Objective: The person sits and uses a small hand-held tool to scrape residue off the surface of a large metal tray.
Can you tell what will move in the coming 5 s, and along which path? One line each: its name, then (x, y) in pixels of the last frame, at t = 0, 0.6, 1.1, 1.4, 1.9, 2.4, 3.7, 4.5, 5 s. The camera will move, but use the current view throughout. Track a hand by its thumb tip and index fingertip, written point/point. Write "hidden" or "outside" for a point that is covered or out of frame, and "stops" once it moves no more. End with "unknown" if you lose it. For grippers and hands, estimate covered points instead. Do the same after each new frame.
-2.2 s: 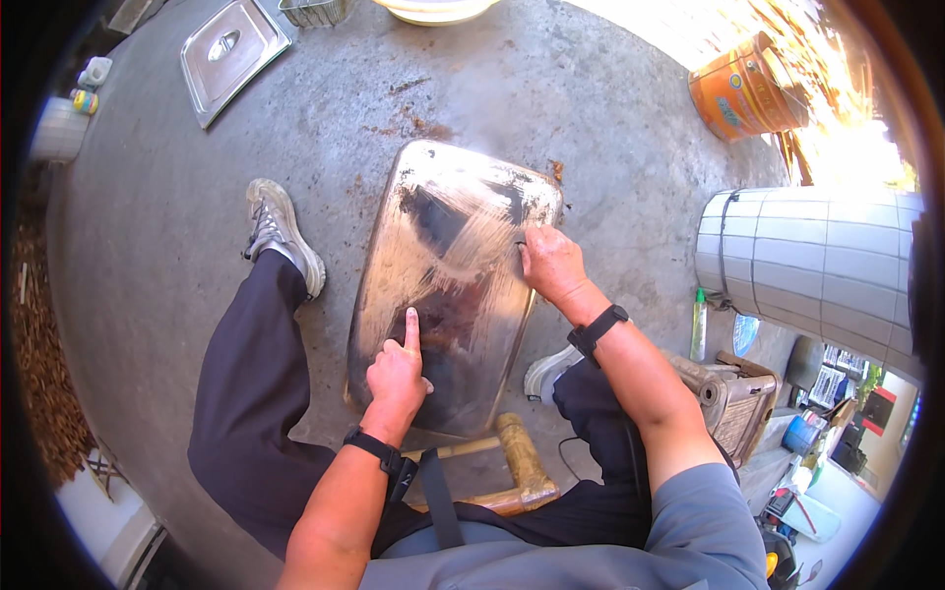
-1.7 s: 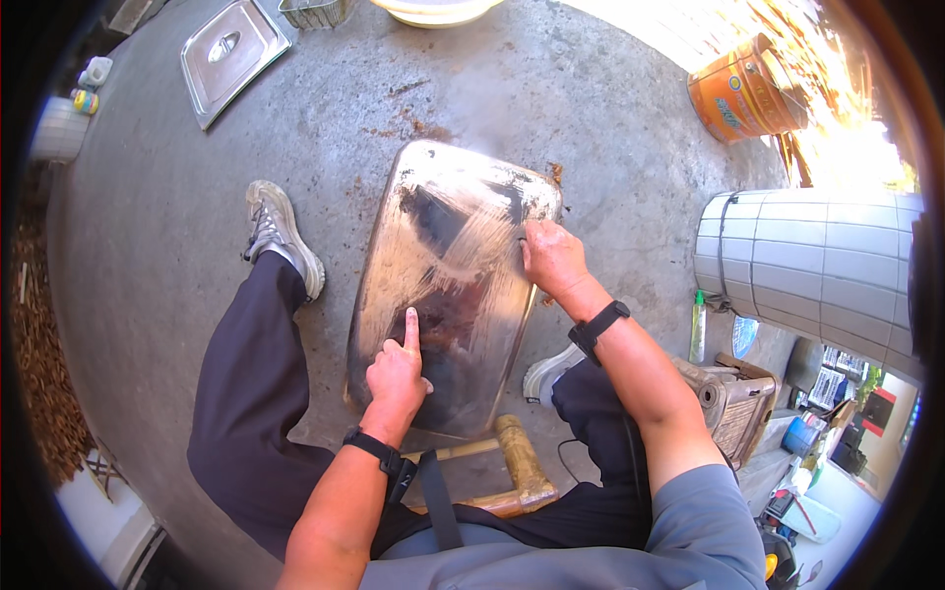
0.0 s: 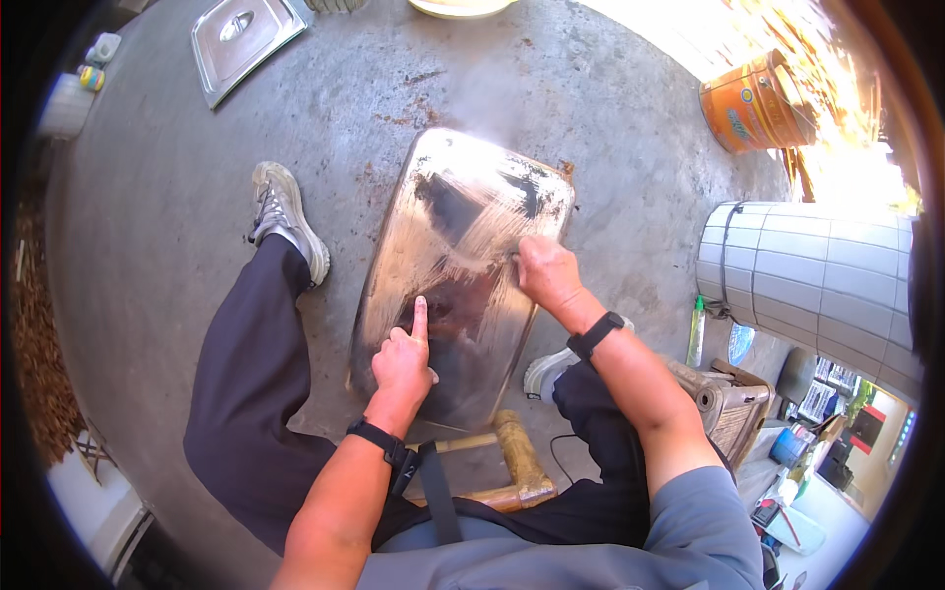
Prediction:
right hand: (519, 257)/(522, 257) (517, 256)/(523, 254) (520, 253)/(525, 252) (513, 257)/(519, 257) (512, 256)/(519, 256) (514, 252)/(521, 253) (493, 328)/(494, 325) (508, 272)/(507, 269) (493, 319)/(494, 317)

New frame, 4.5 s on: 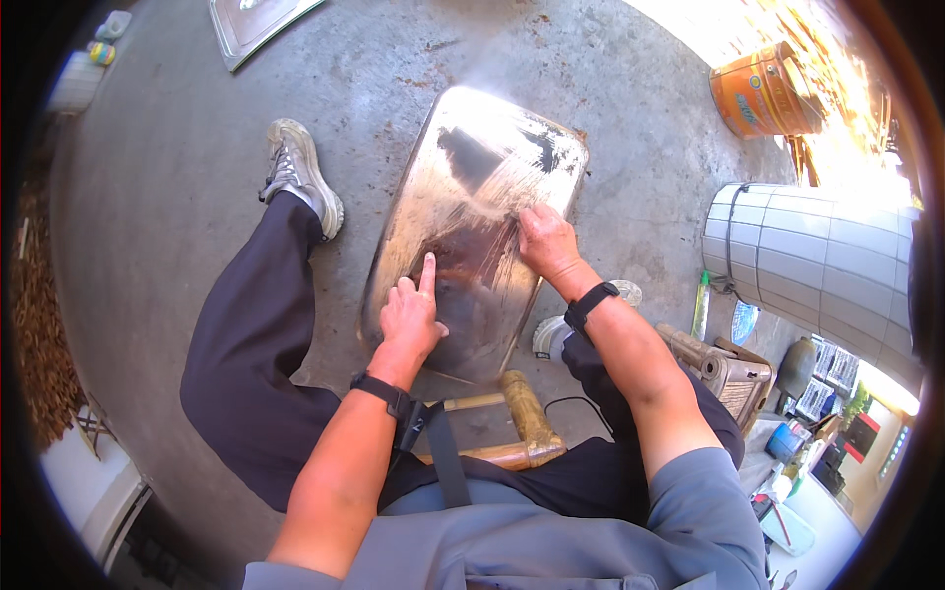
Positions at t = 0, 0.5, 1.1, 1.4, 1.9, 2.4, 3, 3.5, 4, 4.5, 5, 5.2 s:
small dark gray scouring pad: (517, 221) hidden hidden hidden hidden hidden hidden hidden hidden hidden (530, 215) (543, 204)
left hand: (440, 335)/(423, 254) (417, 360)/(378, 281) (420, 360)/(379, 278) stops
right hand: (523, 229)/(521, 225) (506, 274)/(507, 272) (491, 297)/(491, 294) (507, 268)/(507, 266) (496, 286)/(495, 285) (507, 270)/(507, 266) (525, 259)/(524, 254) (506, 293)/(506, 290) (519, 251)/(524, 249) (526, 234)/(529, 231) (539, 227)/(536, 223) (548, 212)/(546, 207)

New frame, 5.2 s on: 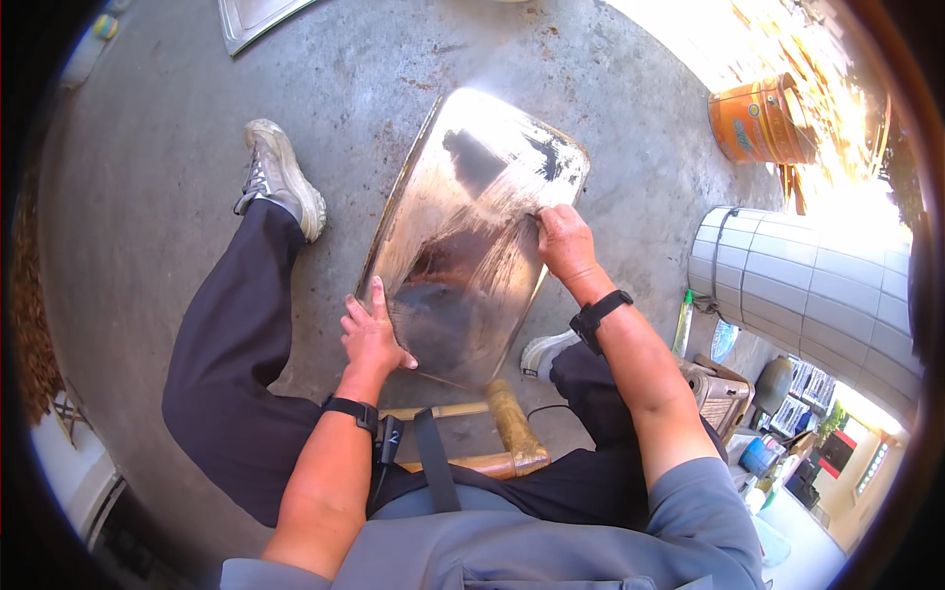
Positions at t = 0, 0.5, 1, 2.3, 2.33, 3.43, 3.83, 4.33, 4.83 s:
right hand: (541, 225)/(539, 221) (516, 274)/(517, 272) (513, 272)/(516, 269) (502, 294)/(505, 293) (504, 290)/(507, 289) (505, 283)/(508, 282) (502, 291)/(503, 291) (483, 311)/(483, 309) (497, 284)/(500, 280)

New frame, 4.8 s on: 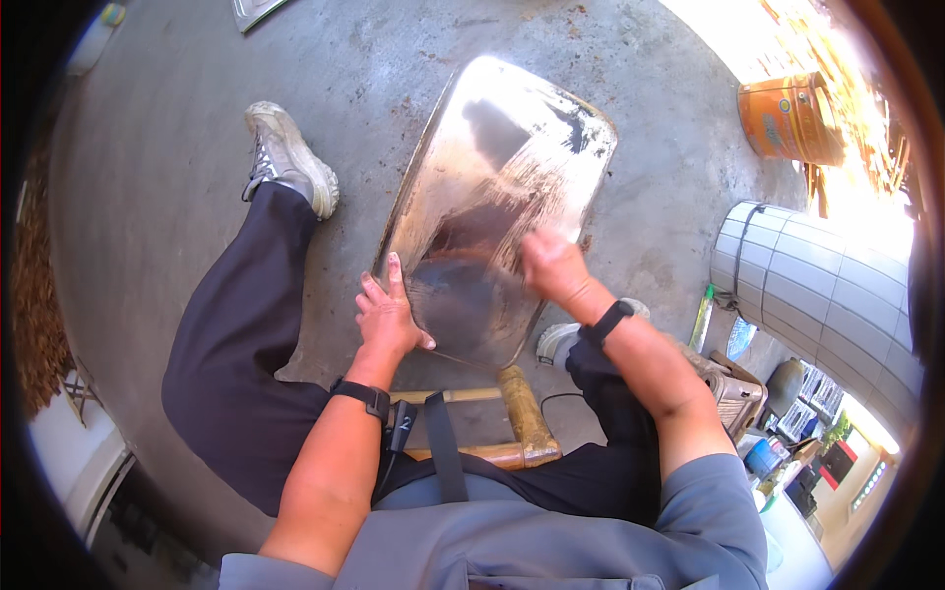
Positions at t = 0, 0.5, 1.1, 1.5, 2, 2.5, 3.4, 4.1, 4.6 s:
right hand: (520, 269)/(523, 265) (524, 265)/(528, 262) (505, 286)/(506, 283) (487, 296)/(486, 293) (539, 215)/(543, 214) (509, 252)/(512, 251) (516, 245)/(518, 241) (537, 225)/(539, 223) (521, 244)/(523, 242)

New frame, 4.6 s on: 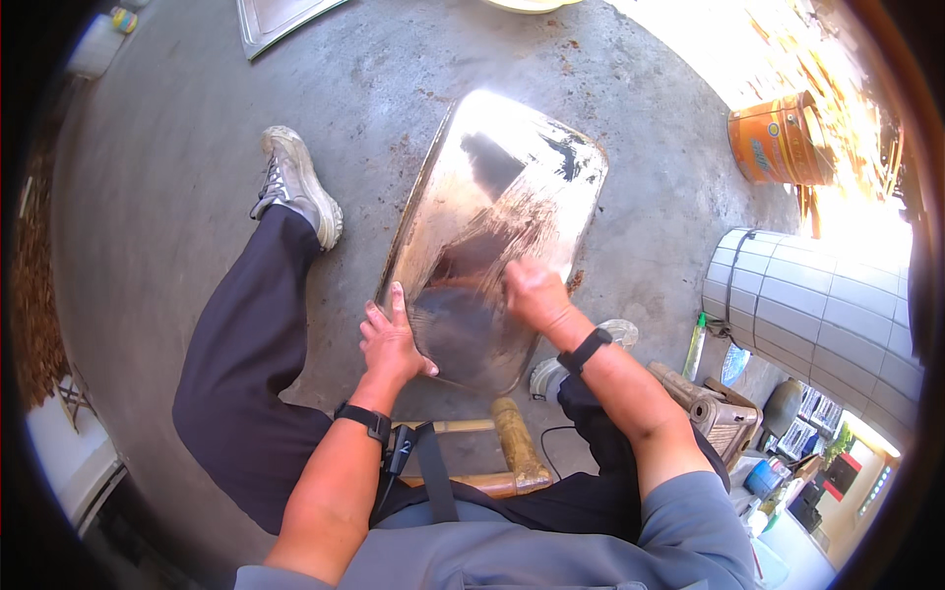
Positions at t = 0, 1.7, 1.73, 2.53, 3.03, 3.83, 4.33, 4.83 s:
small dark gray scouring pad: hidden (539, 226) (541, 221) (525, 238) (521, 247) (509, 251) (502, 254) (535, 221)
right hand: (512, 278)/(514, 277) (540, 232)/(544, 233) (536, 236)/(540, 237) (530, 242)/(535, 244) (524, 253)/(529, 254) (489, 285)/(490, 281) (511, 257)/(514, 255) (522, 237)/(527, 237)

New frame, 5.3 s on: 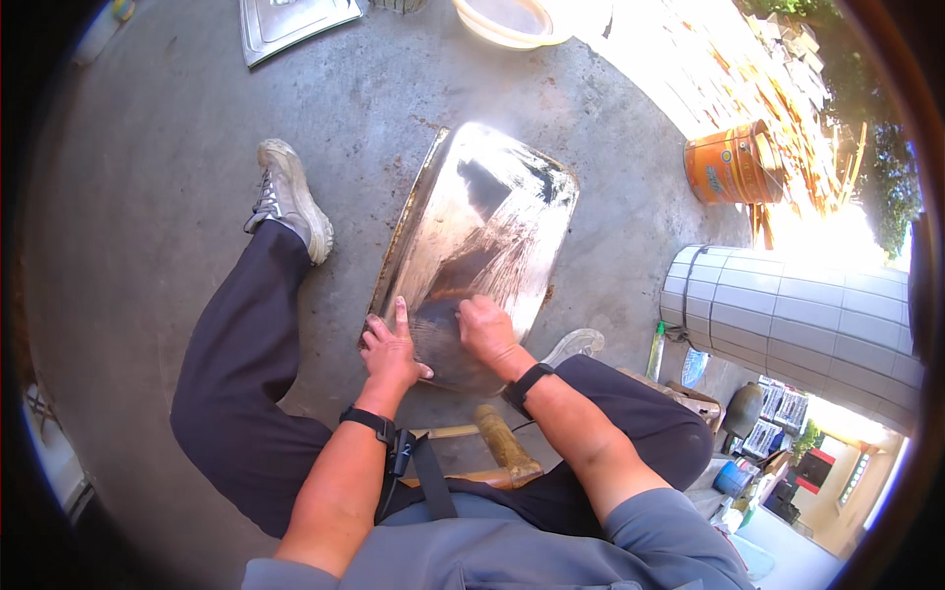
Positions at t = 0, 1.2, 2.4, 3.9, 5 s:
small dark gray scouring pad: (459, 310) (422, 344) (431, 325) (523, 261) (500, 280)
left hand: (427, 370)/(394, 296) (424, 318)/(422, 321) (430, 300)/(425, 309) (432, 375)/(391, 304) (432, 374)/(390, 305)
right hand: (464, 306)/(469, 307) (431, 337)/(426, 348) (444, 331)/(446, 329) (523, 264)/(527, 269) (493, 290)/(497, 294)

